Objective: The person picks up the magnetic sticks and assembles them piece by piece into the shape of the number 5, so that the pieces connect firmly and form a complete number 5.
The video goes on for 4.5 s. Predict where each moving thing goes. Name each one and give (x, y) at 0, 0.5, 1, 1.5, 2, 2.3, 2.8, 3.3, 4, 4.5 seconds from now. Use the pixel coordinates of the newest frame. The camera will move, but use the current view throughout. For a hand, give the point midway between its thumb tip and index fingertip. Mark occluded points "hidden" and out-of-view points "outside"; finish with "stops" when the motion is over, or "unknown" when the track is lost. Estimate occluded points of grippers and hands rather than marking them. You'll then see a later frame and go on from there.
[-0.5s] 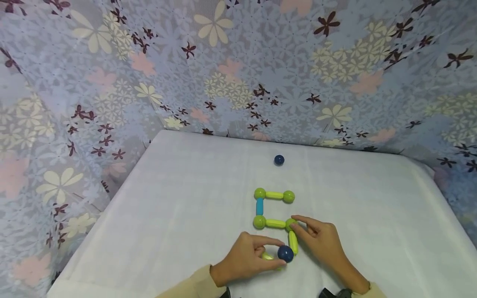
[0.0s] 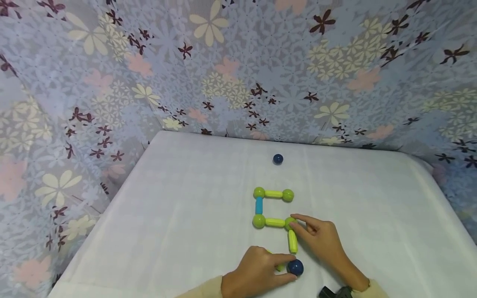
left hand: (302, 268) (303, 259) (291, 256) (276, 253) (272, 254) (270, 255) (273, 254) (275, 256) (269, 225) (269, 165)
right hand: (296, 219) (296, 219) (296, 219) (301, 227) (302, 254) stops

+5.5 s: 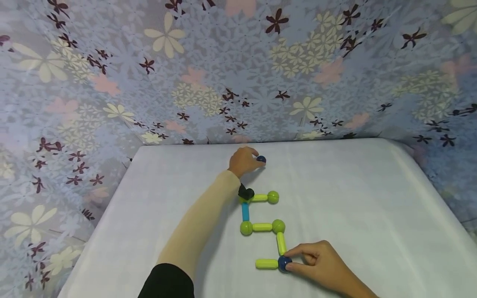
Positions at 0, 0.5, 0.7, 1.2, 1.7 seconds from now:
dark blue magnetic ball: (261, 161) (260, 159) (249, 180) (231, 256) (241, 262)
left hand: (267, 160) (265, 160) (255, 178) (239, 252) (249, 261)

